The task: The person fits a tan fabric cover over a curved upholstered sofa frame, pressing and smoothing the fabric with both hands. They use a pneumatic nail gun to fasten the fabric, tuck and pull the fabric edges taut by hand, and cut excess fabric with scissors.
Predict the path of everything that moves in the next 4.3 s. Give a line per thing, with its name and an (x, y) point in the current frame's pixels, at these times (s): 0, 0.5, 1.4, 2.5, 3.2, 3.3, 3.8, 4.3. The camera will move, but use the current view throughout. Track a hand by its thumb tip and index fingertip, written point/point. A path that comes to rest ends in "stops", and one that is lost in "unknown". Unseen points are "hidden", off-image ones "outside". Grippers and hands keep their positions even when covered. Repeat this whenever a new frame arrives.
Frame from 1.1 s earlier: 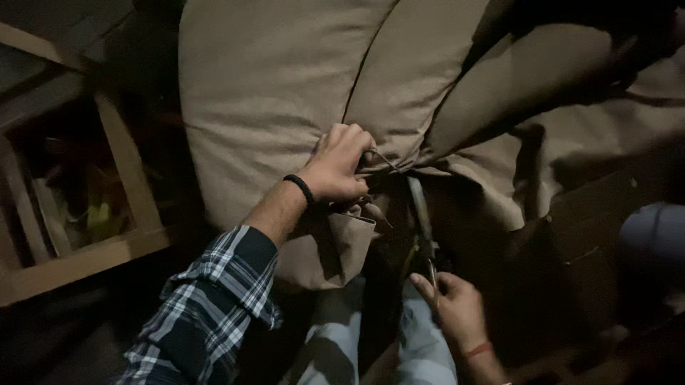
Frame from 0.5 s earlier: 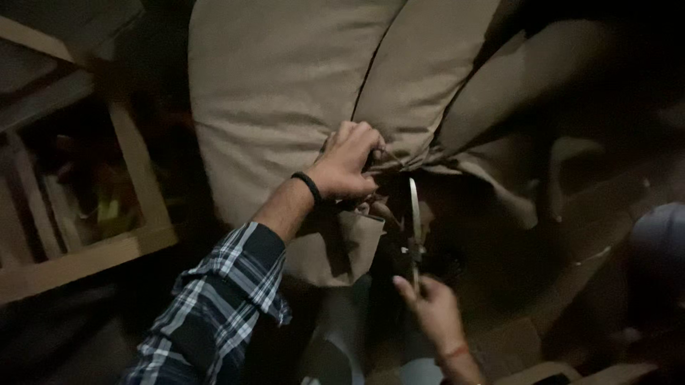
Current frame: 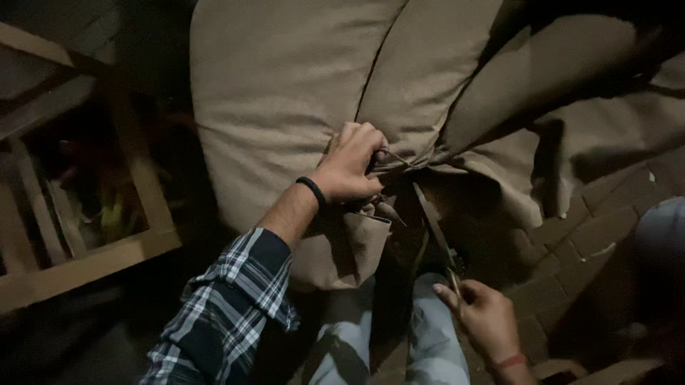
large metal scissors: (445, 250) (438, 261) (445, 252) (452, 260) outside outside outside outside
tan fabric sofa cover: (391, 112) (389, 114) (392, 115) (396, 106) (393, 76) (384, 81) (401, 109) (402, 114)
left hand: (373, 182)/(380, 149) (377, 183)/(383, 152) (377, 162)/(373, 145) (375, 162)/(369, 147) (391, 212)/(397, 199) (401, 210)/(402, 198) (362, 137)/(387, 128) (429, 95)/(479, 89)
right hand: (431, 290)/(439, 296) (435, 306)/(448, 313) (434, 293)/(445, 302) (445, 306)/(456, 313) (442, 16)/(449, 20) outside (432, 189)/(441, 191) (419, 182)/(416, 187)

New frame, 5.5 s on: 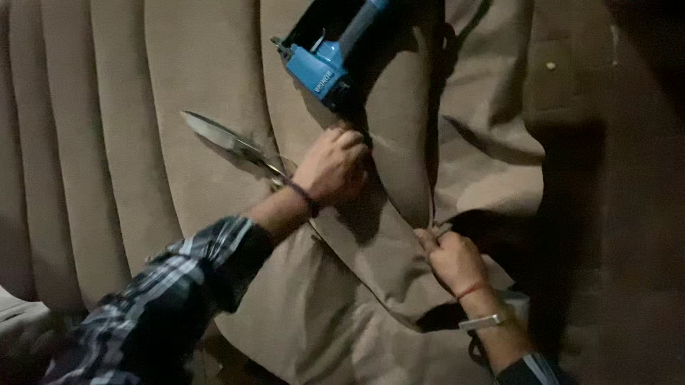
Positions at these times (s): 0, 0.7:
left hand: (360, 173)/(363, 149) (417, 260)/(425, 235)
right hand: (420, 234)/(440, 264) (425, 226)/(441, 243)

